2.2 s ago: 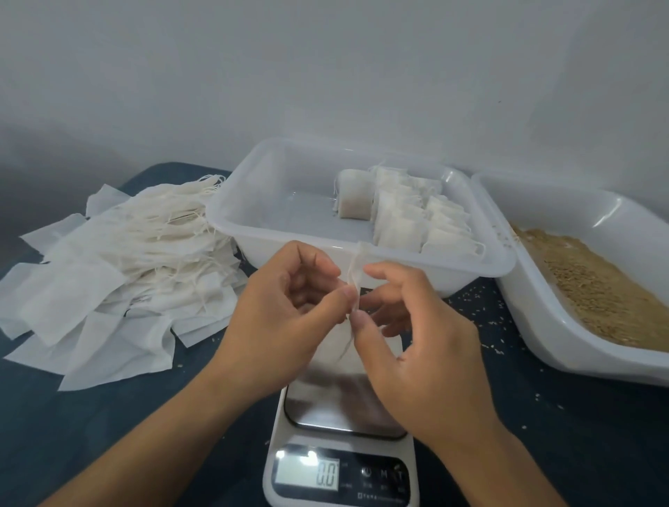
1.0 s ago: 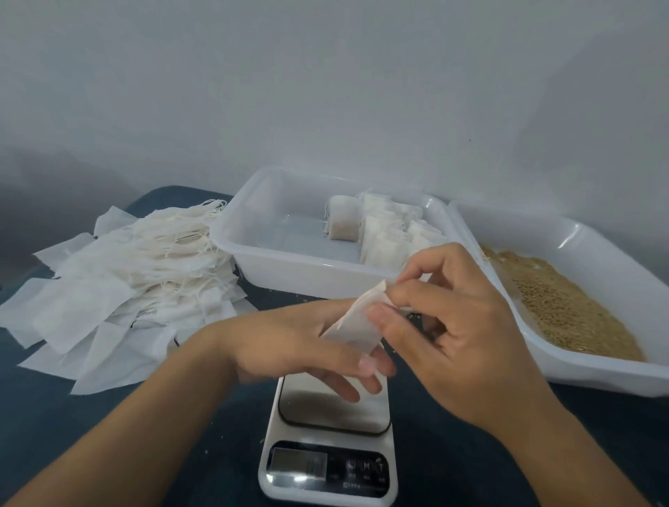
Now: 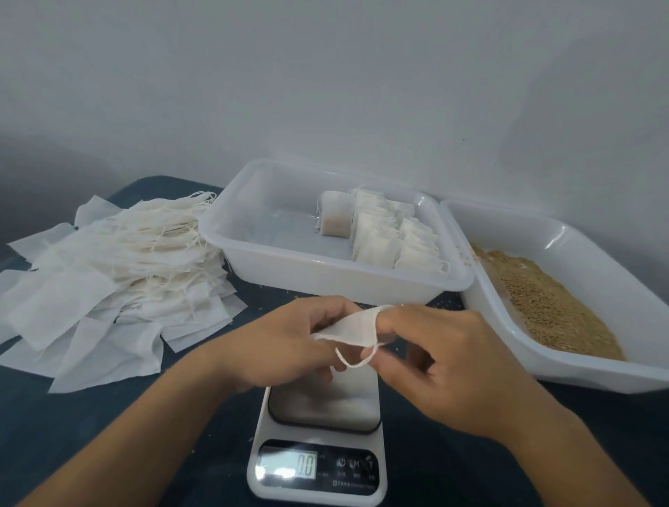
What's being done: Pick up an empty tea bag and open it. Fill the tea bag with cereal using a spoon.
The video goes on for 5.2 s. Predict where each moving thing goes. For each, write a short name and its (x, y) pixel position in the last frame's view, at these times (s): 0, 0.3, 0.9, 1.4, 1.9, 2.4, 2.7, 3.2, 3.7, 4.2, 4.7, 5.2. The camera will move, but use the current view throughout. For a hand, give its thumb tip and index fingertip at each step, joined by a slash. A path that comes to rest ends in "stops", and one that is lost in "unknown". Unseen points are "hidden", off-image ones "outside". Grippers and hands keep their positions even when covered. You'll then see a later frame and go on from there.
white drawstring tea bag: (353, 329) (367, 331) (391, 331) (378, 315) (378, 316) (374, 311) (379, 310) (389, 305) (371, 307) (377, 317) (377, 321) (367, 306)
clear plastic scoop: (501, 291) (501, 291) (497, 282) (496, 279) (587, 280) (555, 301) (563, 286) (567, 242) (479, 303) (473, 299) (478, 296) (476, 294)
left hand: (364, 357)/(373, 344) (377, 365)/(387, 345) (412, 373)/(415, 352) (409, 349)/(404, 315) (409, 347)/(404, 309) (402, 339)/(397, 306) (407, 338)/(405, 305) (414, 327)/(405, 304) (391, 324)/(378, 309) (401, 338)/(384, 319) (401, 339)/(387, 323) (397, 324)/(385, 311)
right hand: (367, 349)/(368, 345) (386, 333)/(411, 362) (459, 297)/(436, 303) (504, 309)/(508, 317) (615, 283)/(628, 290) (561, 300)/(567, 303) (580, 294)/(584, 314) (594, 257)/(579, 282) (536, 320)/(514, 303) (537, 293)/(508, 293) (546, 288)/(514, 284) (531, 300)/(517, 297)

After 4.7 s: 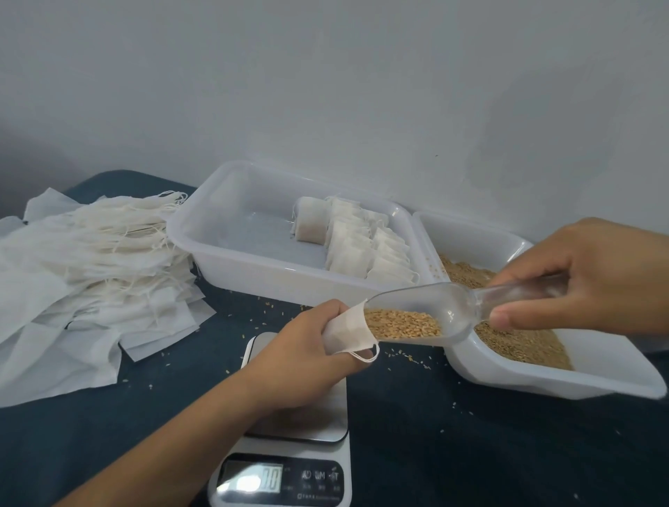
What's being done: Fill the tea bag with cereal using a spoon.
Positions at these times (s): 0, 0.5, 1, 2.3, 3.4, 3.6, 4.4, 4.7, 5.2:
white drawstring tea bag: (348, 331) (339, 317) (333, 307) (342, 288) (355, 297) (384, 294) (460, 253) (473, 252) (476, 251)
clear plastic scoop: (444, 312) (443, 309) (443, 271) (407, 177) (496, 308) (507, 319) stops
left hand: (371, 350)/(358, 334) (368, 336)/(357, 322) (367, 332)/(372, 314) (336, 298)/(347, 288) (359, 330)/(367, 304) (383, 327)/(387, 304) (464, 272)/(449, 264) (462, 262)/(459, 253) (466, 254)/(462, 252)
right hand: (505, 308)/(477, 300) (492, 317)/(480, 312) (471, 326)/(470, 329) (382, 251)/(404, 258) (501, 316)/(522, 327) (476, 262)/(470, 250) (479, 252)/(479, 259) (497, 260)/(495, 264) (493, 261)/(494, 267)

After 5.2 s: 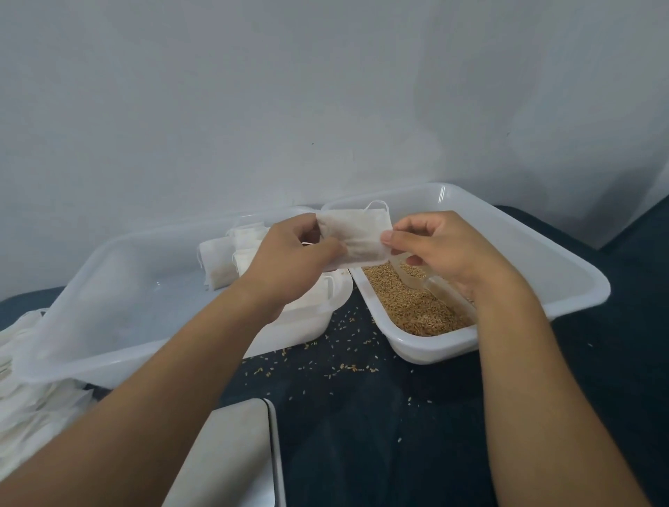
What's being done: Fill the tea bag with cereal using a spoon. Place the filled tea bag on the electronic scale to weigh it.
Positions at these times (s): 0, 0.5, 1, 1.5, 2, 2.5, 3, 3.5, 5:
white drawstring tea bag: (355, 236) (365, 230) (367, 230) (358, 237) (321, 289) (220, 307) (178, 438) (201, 442) (191, 449)
left hand: (341, 246)/(342, 243) (348, 240)/(360, 234) (353, 241)/(367, 229) (350, 254)/(351, 240) (312, 300)/(312, 309) (204, 340)/(212, 307) (149, 423)/(146, 431) (165, 420)/(162, 417) (132, 388)/(138, 403)
right hand: (380, 237)/(383, 243) (388, 234)/(392, 241) (390, 235)/(393, 241) (386, 227)/(388, 233) (306, 249)/(300, 233) (238, 262)/(232, 262) (207, 374)/(201, 375) (233, 392)/(231, 389) (185, 416)/(187, 412)

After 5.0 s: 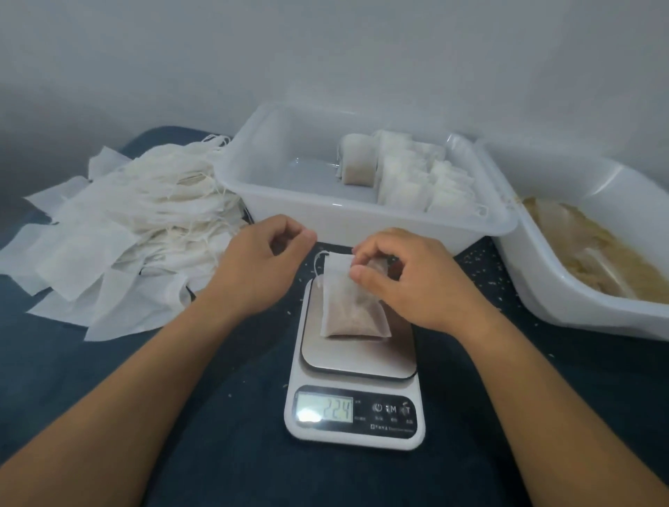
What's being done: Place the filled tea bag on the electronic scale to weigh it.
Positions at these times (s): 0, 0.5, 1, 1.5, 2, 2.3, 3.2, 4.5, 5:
white drawstring tea bag: (351, 298) (369, 256) (396, 225) (413, 262) (372, 245) (375, 244) (379, 253) (389, 269) (369, 309)
clear plastic scoop: (577, 243) (577, 243) (573, 238) (569, 233) (547, 181) (508, 201) (493, 199) (444, 167) (410, 210)
left hand: (308, 231)/(307, 245) (381, 303)/(376, 239) (422, 262)/(398, 264) (423, 289)/(432, 269) (373, 266)/(365, 264) (368, 264)/(358, 270) (375, 267)/(367, 273) (400, 270)/(399, 263) (357, 277)/(345, 279)
right hand: (354, 270)/(354, 268) (382, 247)/(381, 231) (572, 147)/(572, 119) (578, 254)/(597, 271) (612, 216)/(598, 189) (618, 222)/(568, 197) (598, 199)/(542, 162) (409, 254)/(417, 232) (391, 275)/(403, 267)

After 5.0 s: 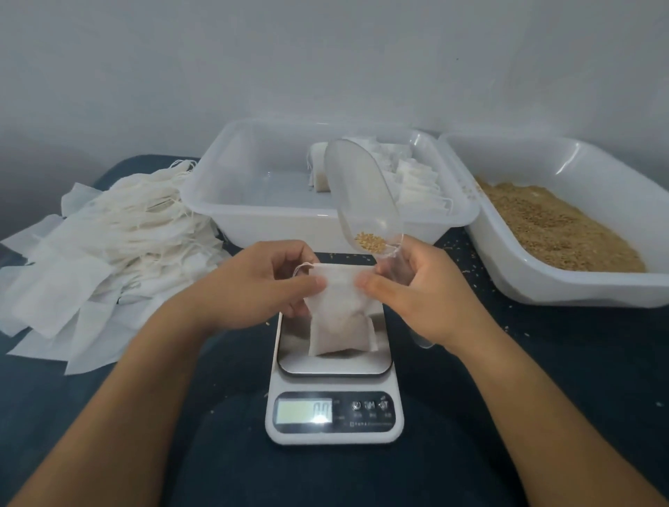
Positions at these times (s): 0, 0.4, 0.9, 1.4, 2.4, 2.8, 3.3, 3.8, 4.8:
white drawstring tea bag: (341, 309) (339, 309) (339, 309) (340, 306) (350, 293) (348, 292) (394, 207) (506, 145) (525, 147)
clear plastic scoop: (368, 209) (387, 193) (406, 187) (515, 151) (523, 232) stops
left hand: (324, 280)/(314, 283) (296, 241)/(289, 249) (296, 242)/(294, 252) (315, 263)/(309, 275) (335, 256)/(328, 263) (334, 255)/(331, 260) (400, 241)/(404, 217) (492, 174)/(491, 153) (518, 165)/(517, 142)
right hand: (357, 274)/(371, 265) (380, 248)/(395, 246) (401, 236)/(433, 260) (489, 160)/(521, 158) (373, 277)/(365, 254) (352, 272)/(358, 261) (411, 178)/(422, 178) (556, 149)/(549, 155) (565, 157)/(556, 162)

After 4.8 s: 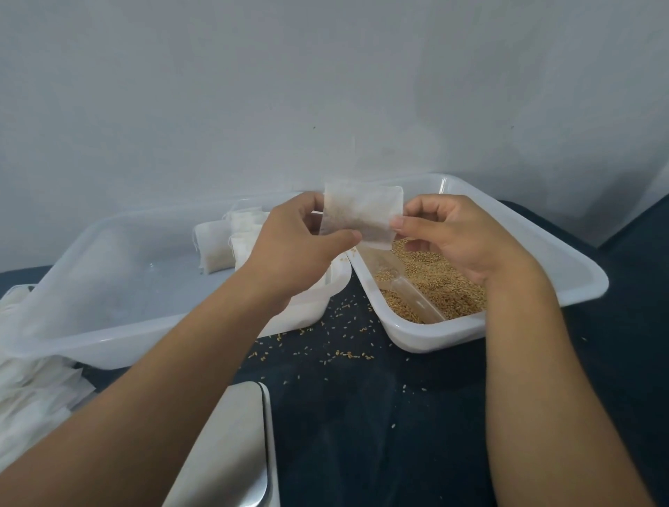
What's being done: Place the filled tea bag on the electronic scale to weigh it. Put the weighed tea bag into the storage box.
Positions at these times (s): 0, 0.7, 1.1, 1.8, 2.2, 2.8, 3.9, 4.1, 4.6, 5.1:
white drawstring tea bag: (361, 214) (361, 216) (344, 228) (210, 307) (194, 437) (208, 420) (206, 428) (140, 374) (182, 251) (220, 251)
left hand: (356, 235)/(350, 213) (357, 235)/(352, 217) (348, 270)/(343, 250) (185, 297)/(202, 287) (158, 422)/(146, 433) (104, 369)/(113, 379) (114, 369)/(116, 384) (118, 374)/(120, 387) (127, 380)/(128, 395) (135, 379)/(134, 390)
right hand: (392, 221)/(391, 223) (389, 229)/(393, 230) (367, 200)/(369, 201) (223, 291)/(218, 280) (206, 413)/(210, 413) (245, 344)/(260, 356) (180, 404)/(166, 377) (125, 359)/(95, 352) (178, 239)/(174, 235) (218, 233)/(218, 232)

